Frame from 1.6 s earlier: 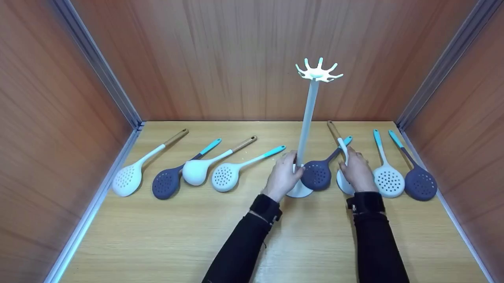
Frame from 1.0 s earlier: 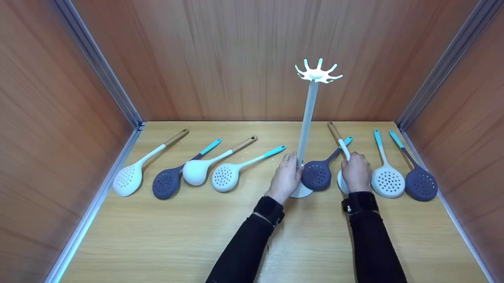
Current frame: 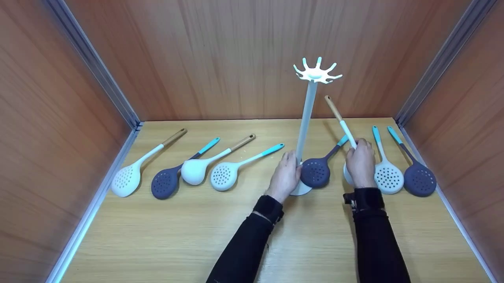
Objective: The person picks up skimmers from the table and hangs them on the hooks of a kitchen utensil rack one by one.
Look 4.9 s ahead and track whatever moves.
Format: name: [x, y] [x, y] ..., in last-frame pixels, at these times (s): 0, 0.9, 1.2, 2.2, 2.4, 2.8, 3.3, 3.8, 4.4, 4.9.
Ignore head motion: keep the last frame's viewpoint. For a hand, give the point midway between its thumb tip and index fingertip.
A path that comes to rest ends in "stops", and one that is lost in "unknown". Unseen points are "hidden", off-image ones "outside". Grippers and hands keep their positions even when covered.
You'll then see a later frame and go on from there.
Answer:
white skimmer with wooden handle: [353, 142] [355, 132] [356, 130] [361, 122] [362, 120] [361, 118] [357, 117] stops
right hand: [351, 144] [354, 135] [355, 133] [359, 126] [360, 125] [359, 124] [356, 122] stops

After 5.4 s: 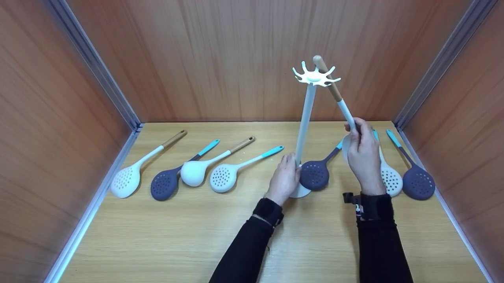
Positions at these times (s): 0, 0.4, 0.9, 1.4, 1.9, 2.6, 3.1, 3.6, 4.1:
white skimmer with wooden handle: [350, 119] [339, 121] [322, 124] [317, 122] [311, 121] [310, 121] [310, 121] [306, 118] [308, 113]
right hand: [348, 125] [337, 127] [318, 130] [312, 126] [304, 126] [303, 127] [305, 129] [300, 114] [302, 108]

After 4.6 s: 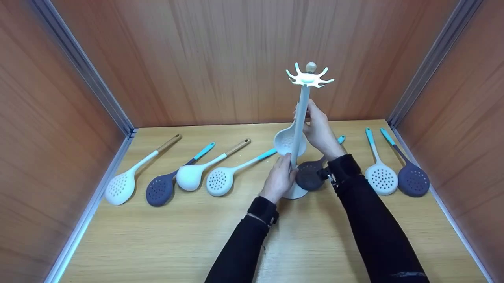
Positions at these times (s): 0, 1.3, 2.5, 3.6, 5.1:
right hand: [292, 114] [313, 118] [321, 149] [320, 159] [322, 158]

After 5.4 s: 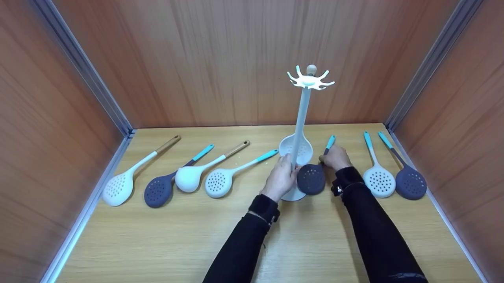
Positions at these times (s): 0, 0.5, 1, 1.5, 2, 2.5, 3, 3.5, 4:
dark skimmer with turquoise handle: [322, 161] [322, 159] [323, 155] [325, 150] [327, 144] [328, 138] [330, 133] [332, 130] [334, 127]
right hand: [320, 160] [318, 156] [319, 150] [321, 144] [322, 139] [322, 132] [326, 127] [328, 123] [330, 120]

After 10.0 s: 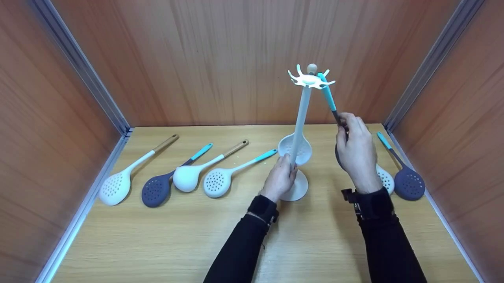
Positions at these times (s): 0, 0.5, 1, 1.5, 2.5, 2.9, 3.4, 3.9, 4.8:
dark skimmer with turquoise handle: [339, 123] [338, 124] [333, 123] [328, 122] [319, 122] stops
right hand: [337, 122] [334, 122] [330, 123] [326, 122] [316, 122] [315, 123] [316, 127] [326, 128] [338, 134]

